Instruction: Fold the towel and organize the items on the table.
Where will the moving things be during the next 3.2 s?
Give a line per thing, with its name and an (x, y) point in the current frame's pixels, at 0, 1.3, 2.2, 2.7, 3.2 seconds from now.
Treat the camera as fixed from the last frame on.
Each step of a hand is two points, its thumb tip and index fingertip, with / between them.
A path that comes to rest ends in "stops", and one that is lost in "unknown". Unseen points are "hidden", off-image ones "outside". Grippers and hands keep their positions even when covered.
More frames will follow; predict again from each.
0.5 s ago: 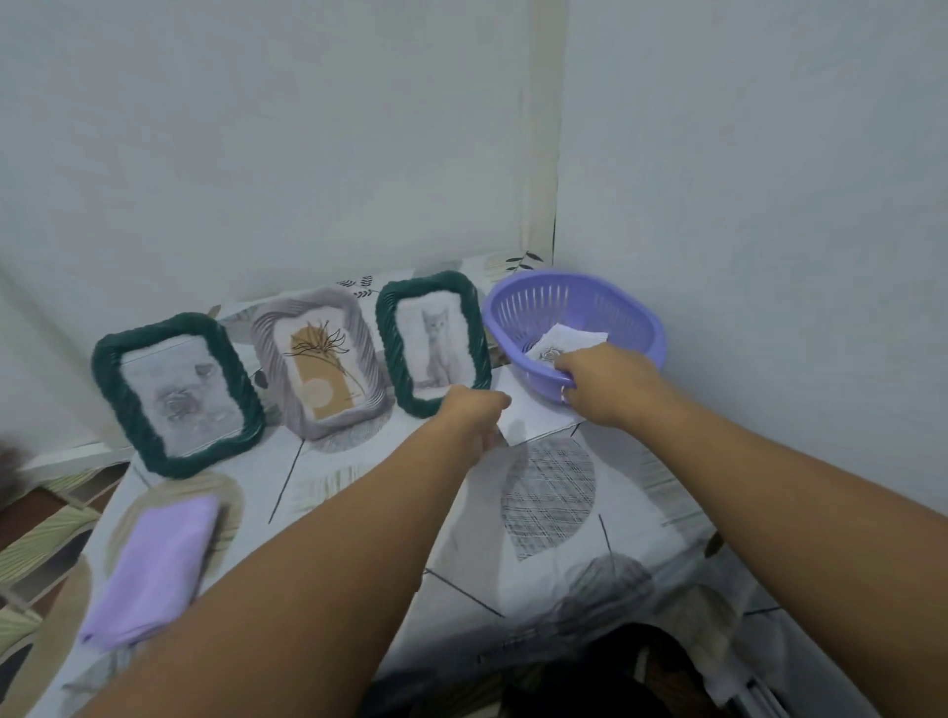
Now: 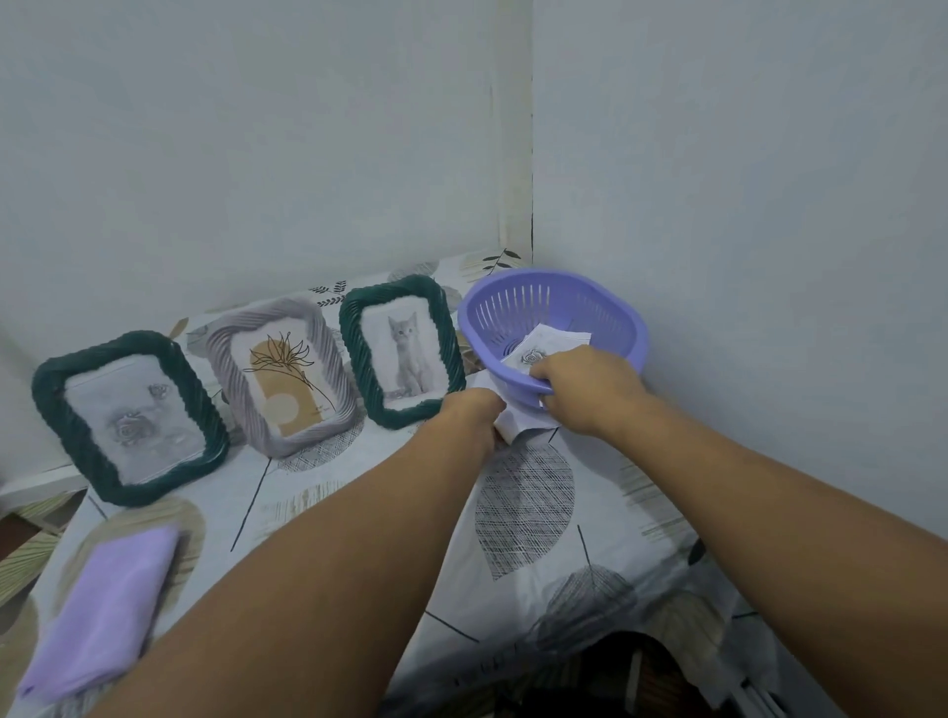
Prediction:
stack of white flower-print papers: (514, 410) (492, 417) (471, 343) (484, 311) (545, 336)
left hand: (505, 412)/(500, 407) (477, 419)/(473, 414) (441, 341)/(430, 334) (450, 320)/(451, 340) (491, 365)/(486, 376)
right hand: (556, 390)/(550, 394) (556, 394)/(556, 397) (476, 332)/(465, 324) (510, 309)/(509, 297) (572, 330)/(567, 327)

